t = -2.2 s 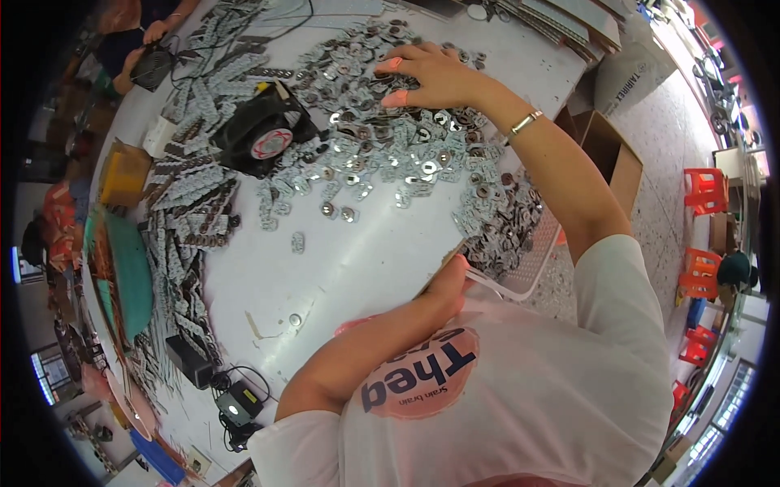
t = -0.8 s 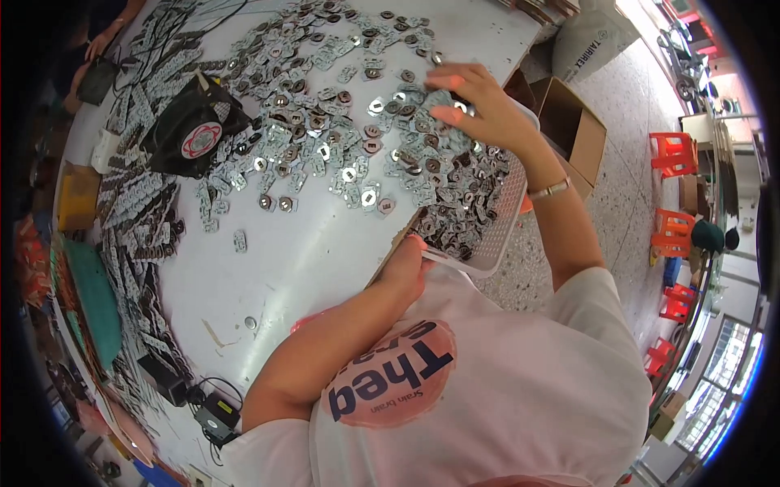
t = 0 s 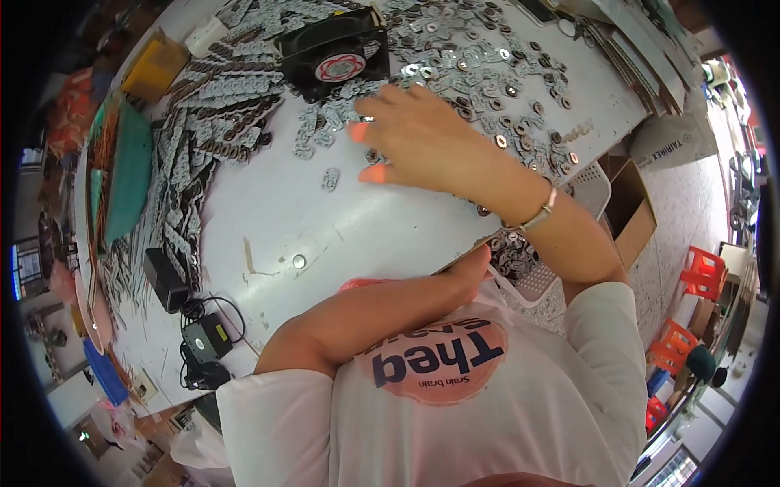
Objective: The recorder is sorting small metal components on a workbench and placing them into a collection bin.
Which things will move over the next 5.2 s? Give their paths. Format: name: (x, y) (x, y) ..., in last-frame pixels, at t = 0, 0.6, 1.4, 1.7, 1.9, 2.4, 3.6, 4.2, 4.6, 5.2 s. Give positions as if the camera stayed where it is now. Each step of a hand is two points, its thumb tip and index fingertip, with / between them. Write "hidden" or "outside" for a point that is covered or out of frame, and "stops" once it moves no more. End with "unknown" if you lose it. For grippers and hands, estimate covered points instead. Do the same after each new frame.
white perforated plastic basket: (536, 262) (531, 252) (537, 259) (526, 270) (536, 254) (559, 241) (536, 245) (528, 250) (534, 247) (555, 224)
pile of small metal components: (457, 110) (441, 108) (467, 122) (487, 122) (485, 138) (518, 138) (497, 98) (491, 129) (510, 182) (514, 187)
right hand: (376, 173)/(368, 133) (360, 172)/(356, 131) (393, 184)/(368, 150) (358, 207)/(329, 167) (403, 216)/(383, 176) (489, 233)/(485, 210) (485, 110)/(476, 65) (443, 92)/(441, 59) (479, 154)/(478, 117) (479, 223)/(493, 167)

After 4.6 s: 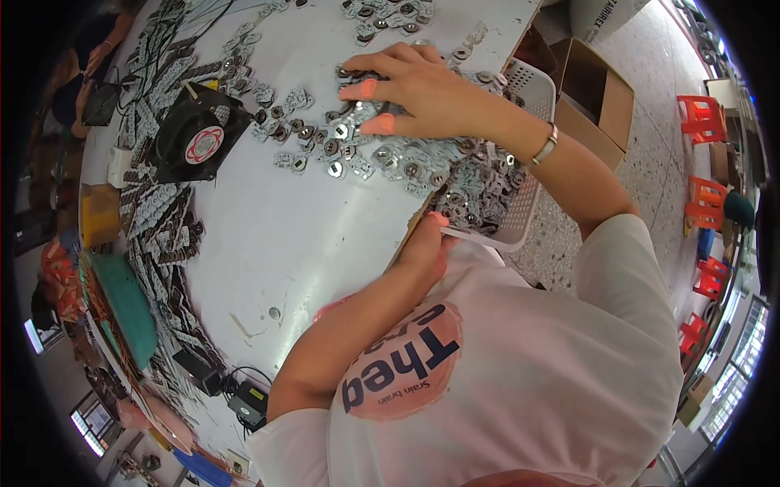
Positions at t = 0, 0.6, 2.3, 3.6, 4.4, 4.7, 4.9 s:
white perforated plastic basket: (500, 183) (512, 147) (501, 181) (502, 159) (485, 188) (492, 184) (493, 183)
pile of small metal components: (420, 140) (418, 148) (428, 141) (374, 145) (373, 134) stops
left hand: (446, 220)/(443, 216) (443, 218)/(444, 211) (447, 218)/(444, 214) (450, 203)/(454, 192) (456, 214)/(457, 204) stops
right hand: (373, 131)/(351, 97) (400, 205)/(384, 140) (439, 99)/(426, 75) (374, 208)/(355, 191) (262, 68)/(244, 78) (285, 64)/(290, 73) (279, 64)/(277, 73)

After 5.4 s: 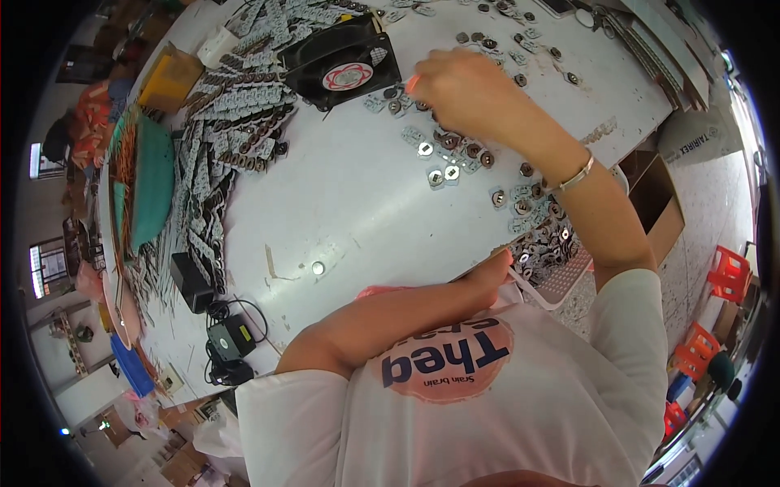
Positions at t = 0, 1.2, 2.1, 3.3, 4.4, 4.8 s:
white perforated plastic basket: (555, 246) (570, 237) (565, 236) (555, 252) stops
pile of small metal components: (481, 158) (539, 190) (535, 181) (543, 207) (552, 228) (551, 226)
left hand: (511, 255)/(515, 249) (511, 252)/(516, 244) (519, 257)/(531, 256) (503, 260)/(507, 249) stops
right hand: (436, 102)/(428, 96) (496, 235)/(490, 210) (498, 134)/(477, 102) (552, 200)/(555, 162) (580, 140)/(582, 123) (506, 41)/(507, 17)

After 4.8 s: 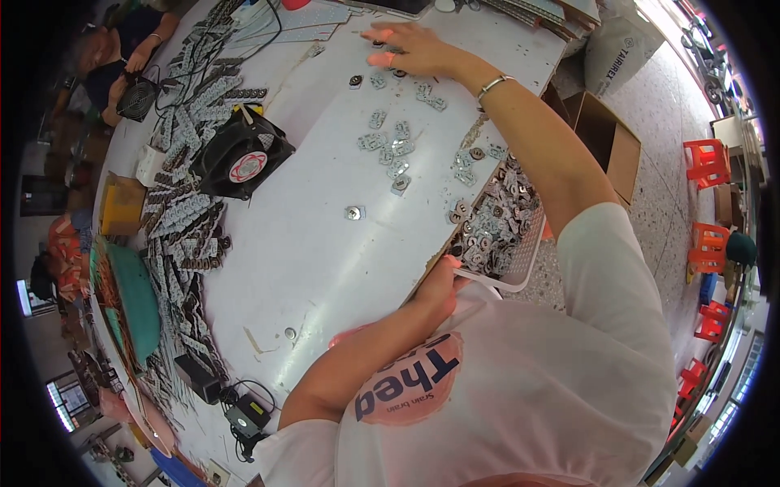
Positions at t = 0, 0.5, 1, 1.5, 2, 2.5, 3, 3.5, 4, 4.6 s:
white perforated plastic basket: (506, 231) (510, 223) (506, 228) (510, 231) (512, 208) (502, 224) (499, 225) (503, 208) (496, 203) (531, 191)
pile of small metal components: (487, 213) (472, 197) (478, 203) (474, 210) (484, 205) (491, 215) (489, 218) (499, 218) (487, 208) (526, 194)
left hand: (457, 263)/(457, 257) (462, 262)/(462, 252) (464, 259)/(468, 251) (464, 260)/(464, 252) (461, 262)/(460, 253) (460, 263)/(460, 255) (458, 264)/(456, 259) (454, 265)/(454, 256) (453, 266)/(451, 253) (498, 234)/(494, 216)
right hand: (374, 65)/(370, 40) (431, 144)/(413, 129) (330, 89)/(323, 63) (431, 191)/(414, 158) (382, 226)/(365, 208) (452, 129)/(441, 98) (472, 179)/(467, 155) (461, 219)/(454, 195) (521, 246)/(519, 231) (547, 250)/(545, 237)

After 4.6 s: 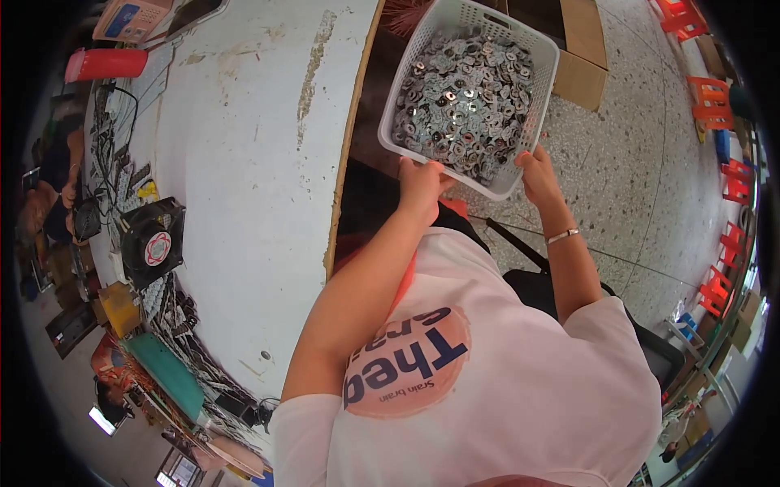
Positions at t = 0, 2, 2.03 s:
left hand: (443, 165)/(433, 145) (455, 189)/(455, 158) (455, 188)/(454, 159)
right hand: (518, 157)/(511, 142) (448, 120)/(439, 105) (451, 106)/(441, 90)

